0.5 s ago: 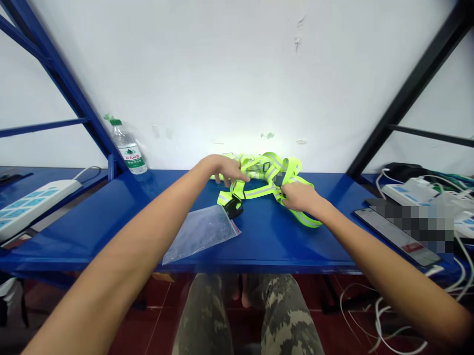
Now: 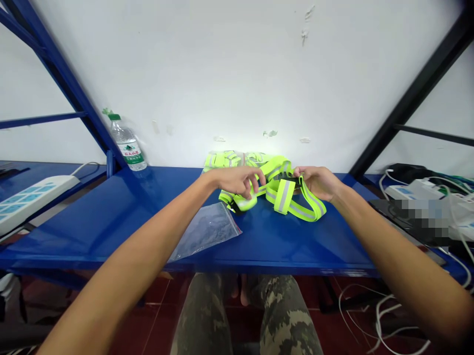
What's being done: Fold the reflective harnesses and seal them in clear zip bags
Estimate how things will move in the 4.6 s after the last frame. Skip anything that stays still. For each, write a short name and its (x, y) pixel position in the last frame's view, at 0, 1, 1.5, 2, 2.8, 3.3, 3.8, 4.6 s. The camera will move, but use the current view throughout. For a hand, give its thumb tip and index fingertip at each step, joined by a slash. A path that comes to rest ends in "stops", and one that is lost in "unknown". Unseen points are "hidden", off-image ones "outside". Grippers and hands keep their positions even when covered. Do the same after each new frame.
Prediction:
neon yellow reflective harness: (274, 189) (270, 188) (273, 188) (283, 176) (264, 199) (263, 199) (256, 197) (257, 198)
empty clear zip bag: (205, 231) (205, 231) (196, 239) (193, 236) (199, 230) (188, 231) stops
left hand: (248, 200)/(262, 186) (230, 175)/(246, 164) (221, 206)/(238, 204) (238, 115)/(238, 106) (260, 173)/(261, 179) (257, 176)/(254, 180) (255, 177)/(250, 180) (254, 177)/(249, 177)
right hand: (300, 180)/(298, 178) (288, 182)/(286, 183) (292, 164)/(292, 163) (432, 60)/(407, 63) (275, 173)/(275, 168) (271, 183)/(268, 173) (276, 183)/(266, 183) (268, 188)/(263, 194)

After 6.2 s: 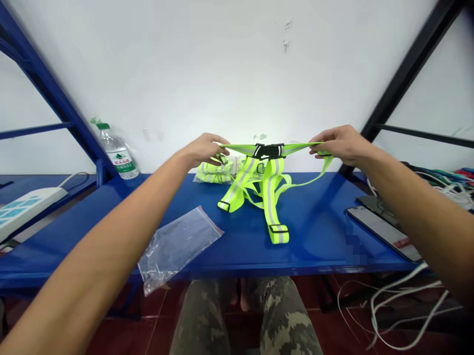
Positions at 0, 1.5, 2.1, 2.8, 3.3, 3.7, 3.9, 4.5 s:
neon yellow reflective harness: (265, 176) (285, 174) (262, 189) (275, 182) (255, 191) (267, 187) (266, 186) (273, 174)
left hand: (227, 155)/(232, 149) (246, 168)/(246, 163) (256, 156)/(252, 157) (224, 168)/(223, 165) (229, 138)/(226, 140) (233, 111)/(228, 119) (216, 112)/(213, 123) (212, 137)/(206, 131)

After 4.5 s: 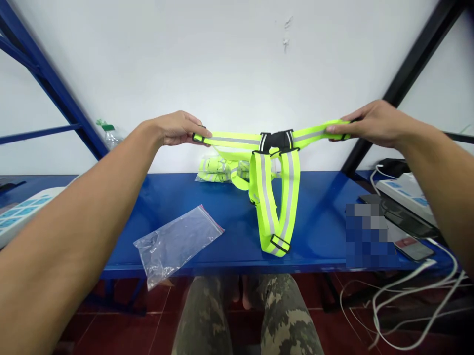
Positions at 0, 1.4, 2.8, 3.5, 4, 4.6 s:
neon yellow reflective harness: (273, 173) (264, 199) (261, 183) (271, 178) (269, 132) (262, 199)
left hand: (212, 137)/(207, 132) (242, 199)/(250, 188) (276, 141)/(263, 155) (255, 146)/(247, 155) (238, 97)/(232, 107) (246, 233)/(248, 202)
right hand: (323, 131)/(328, 133) (286, 208)/(278, 188) (275, 189)/(268, 172) (302, 172)/(310, 174) (303, 98)/(321, 96) (295, 222)/(279, 209)

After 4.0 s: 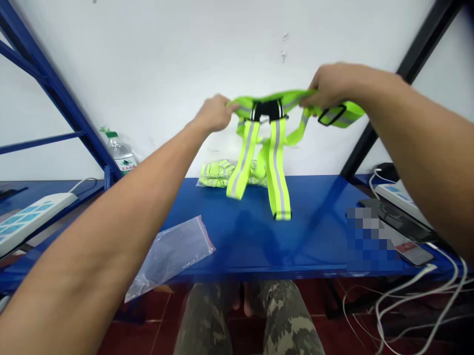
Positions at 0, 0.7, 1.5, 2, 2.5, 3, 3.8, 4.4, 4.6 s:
neon yellow reflective harness: (268, 138) (262, 204) (267, 202) (267, 210) (266, 205) (270, 213) (268, 205) stops
left hand: (238, 106)/(233, 114) (247, 238)/(249, 206) (234, 214)/(244, 203) (238, 225)/(252, 208) (243, 224)/(258, 213) (235, 224)/(251, 201) (247, 207)/(245, 196) (256, 197)/(259, 198) (261, 209)/(264, 209)
right hand: (300, 106)/(319, 104) (296, 226)/(279, 213) (253, 227)/(251, 216) (247, 197)/(250, 194) (262, 153)/(265, 160) (249, 192)/(250, 176) (242, 229)/(238, 224) (254, 232)/(247, 228) (263, 222)/(264, 225)

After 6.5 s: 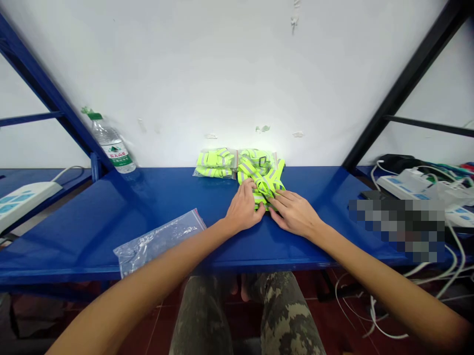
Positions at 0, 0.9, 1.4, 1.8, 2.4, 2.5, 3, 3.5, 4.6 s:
left hand: (261, 203)/(260, 186) (277, 212)/(261, 205) (265, 217)/(256, 199) (264, 211)/(254, 208) (268, 205)/(254, 213) (266, 204)/(252, 209) (260, 199)/(258, 201) (261, 201)/(259, 204) (261, 196)/(249, 203)
right hand: (272, 208)/(267, 203) (278, 220)/(267, 199) (273, 210)/(265, 205) (275, 206)/(273, 213) (271, 205)/(267, 209) (270, 204)/(267, 208) (269, 211)/(265, 209) (265, 218)/(259, 208) (267, 198)/(264, 196)

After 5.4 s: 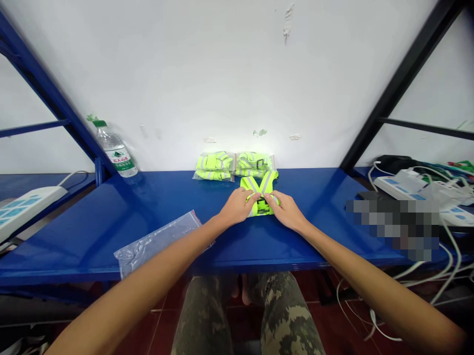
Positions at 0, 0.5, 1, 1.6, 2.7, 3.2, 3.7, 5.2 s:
left hand: (261, 194)/(254, 205) (259, 194)/(257, 197) (268, 208)/(257, 200) (269, 224)/(262, 202) (260, 214)/(255, 199) (253, 197)/(249, 202) (254, 188)/(249, 201) (246, 183)/(247, 186)
right hand: (266, 195)/(268, 204) (268, 197)/(263, 195) (265, 198)/(264, 204) (265, 200)/(260, 200) (262, 217)/(257, 208) (261, 206)/(262, 209) (254, 207)/(264, 206) (263, 186)/(262, 195)

